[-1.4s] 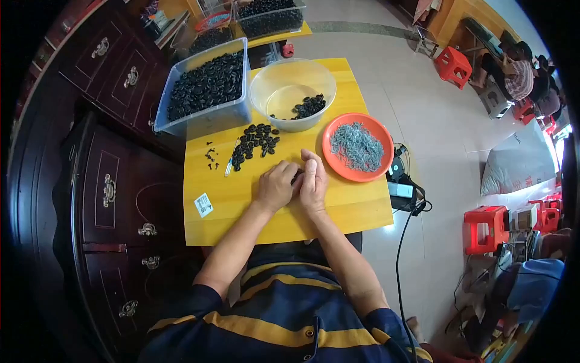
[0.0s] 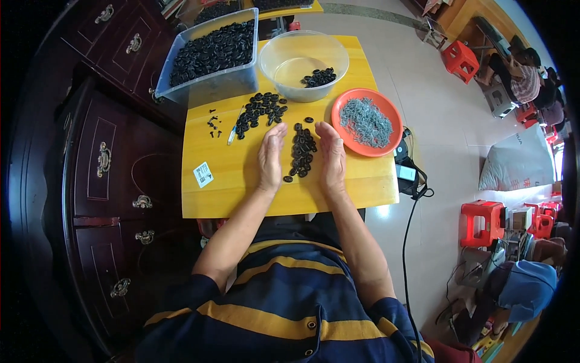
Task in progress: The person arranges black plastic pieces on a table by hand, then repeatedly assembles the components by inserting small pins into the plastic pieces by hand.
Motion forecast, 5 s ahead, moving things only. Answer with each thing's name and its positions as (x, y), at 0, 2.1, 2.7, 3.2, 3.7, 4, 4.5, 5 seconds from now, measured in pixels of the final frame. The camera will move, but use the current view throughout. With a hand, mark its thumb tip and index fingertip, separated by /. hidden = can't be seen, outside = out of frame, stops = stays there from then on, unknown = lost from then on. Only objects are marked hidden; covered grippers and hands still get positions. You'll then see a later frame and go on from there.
black oval plastic piece: hidden (313, 170) (333, 170) (327, 176) (327, 176) (326, 176) (325, 175) hidden
left hand: (271, 135)/(282, 124) (306, 171)/(308, 169) (339, 152)/(342, 147) (348, 135)/(348, 135) (349, 135)/(350, 135) (353, 137)/(352, 136) (351, 129)/(350, 124) (329, 160)/(332, 157)
right hand: (340, 136)/(323, 124) (334, 168)/(328, 162) (338, 171)/(334, 164) (327, 180)/(325, 174) (326, 181)/(325, 175) (326, 180)/(325, 175) (326, 180)/(324, 174) (340, 171)/(334, 171)

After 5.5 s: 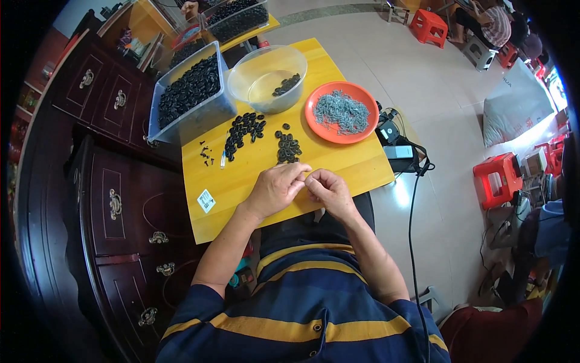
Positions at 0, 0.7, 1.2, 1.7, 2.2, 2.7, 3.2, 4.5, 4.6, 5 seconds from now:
left hand: (302, 180)/(307, 168) (300, 182)/(299, 186) (302, 182)/(303, 181) (303, 180)/(304, 181) (292, 175)/(292, 177) (299, 179)/(298, 181) (297, 177)/(296, 178) (298, 173)/(296, 174) stops

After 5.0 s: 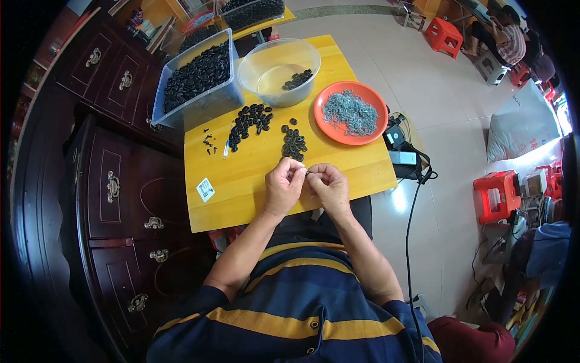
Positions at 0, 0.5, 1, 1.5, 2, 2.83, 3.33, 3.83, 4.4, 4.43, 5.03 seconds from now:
black oval plastic piece: hidden hidden (281, 179) (281, 179) (280, 178) (291, 177) (298, 176) stops
left hand: (303, 169)/(301, 171) (288, 162)/(288, 162) (272, 166)/(270, 166) (280, 162)/(280, 160) (280, 179)/(278, 174) (293, 182)/(295, 171) (300, 183)/(300, 169) (297, 182)/(300, 174) (292, 172)/(295, 169) (293, 172)/(296, 168) (299, 179)/(300, 170)

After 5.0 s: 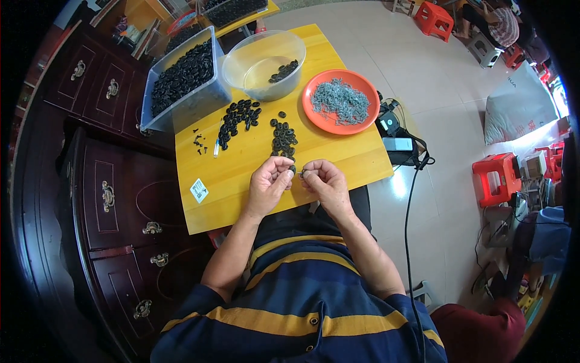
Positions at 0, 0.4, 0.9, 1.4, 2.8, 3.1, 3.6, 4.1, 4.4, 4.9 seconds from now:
black oval plastic piece: (303, 173) (302, 173) (302, 173) (301, 174) (313, 172) (314, 174) (311, 173) (339, 165) (348, 157) (348, 157)
black oval plastic piece: (292, 170) (293, 171) (294, 170) (298, 172) (312, 171) (313, 173) (310, 172) (339, 165) (348, 157) (348, 157)
left hand: (291, 173)/(292, 164) (291, 174)/(292, 165) (291, 174)/(293, 165) (295, 174)/(298, 165) (311, 176)/(314, 165) (311, 177)/(315, 166) (310, 177)/(312, 167) (277, 171)/(276, 166) (277, 167)/(277, 160) (278, 163)/(278, 159)
right hand: (306, 172)/(305, 170) (306, 173)/(304, 170) (306, 172)/(304, 169) (304, 173)/(301, 172) (319, 168)/(313, 172) (320, 169)/(315, 174) (318, 168)/(314, 174) (346, 162)/(348, 162) (358, 152)/(360, 150) (315, 169)/(317, 166)

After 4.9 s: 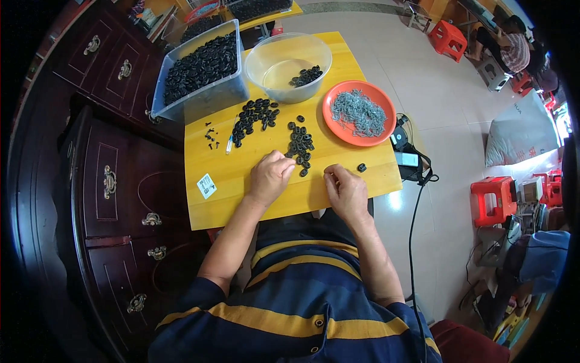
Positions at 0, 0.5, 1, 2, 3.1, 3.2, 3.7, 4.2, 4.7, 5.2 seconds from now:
black oval plastic piece: hidden hidden hidden (303, 173) (309, 174) (309, 174) (308, 176) (315, 175) (319, 173) (320, 173)
left hand: (292, 167)/(292, 163) (280, 165)/(277, 164) (260, 174)/(260, 173) (297, 179)/(299, 176) (302, 176)/(303, 168) (302, 176)/(303, 168) (303, 177)/(304, 170) (297, 173)/(299, 164) (278, 162)/(280, 155) (288, 165)/(286, 161)
right hand: (329, 176)/(331, 174) (310, 163)/(311, 160) (293, 161)/(294, 155) (304, 178)/(303, 180) (312, 176)/(311, 172) (312, 177)/(310, 172) (311, 179)/(309, 174) (318, 176)/(316, 171) (323, 171)/(321, 171) (325, 171)/(322, 171)

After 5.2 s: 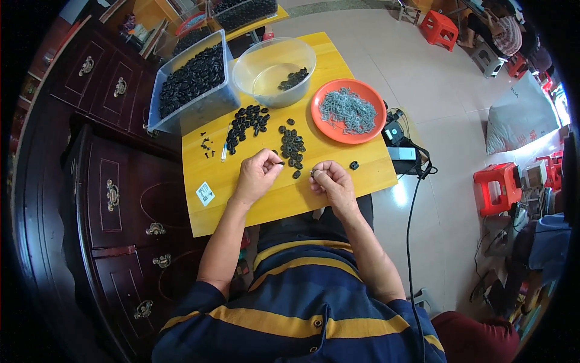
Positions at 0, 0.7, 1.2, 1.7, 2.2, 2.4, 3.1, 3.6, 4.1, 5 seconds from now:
black oval plastic piece: (313, 173) (311, 174) (315, 173) (314, 176) (312, 176) (312, 176) (316, 176) (317, 174) (315, 174) (352, 172)
black oval plastic piece: (281, 163) (307, 173) (303, 170) (307, 173) (310, 175) (312, 176) (316, 176) (316, 174) (314, 174) (352, 172)
left hand: (281, 168)/(279, 164) (302, 176)/(306, 167) (301, 174)/(306, 162) (304, 177)/(310, 166) (307, 178)/(315, 169) (310, 178)/(318, 168) (318, 182)/(321, 165) (319, 182)/(322, 165) (316, 181)/(318, 169) (290, 177)/(290, 167)
right hand: (317, 171)/(315, 171) (317, 172)/(313, 172) (321, 171)/(318, 170) (319, 174)/(317, 175) (319, 175)/(315, 176) (318, 175)/(314, 177) (324, 172)/(318, 174) (325, 171)/(320, 173) (323, 170)/(318, 174) (358, 170)/(359, 172)

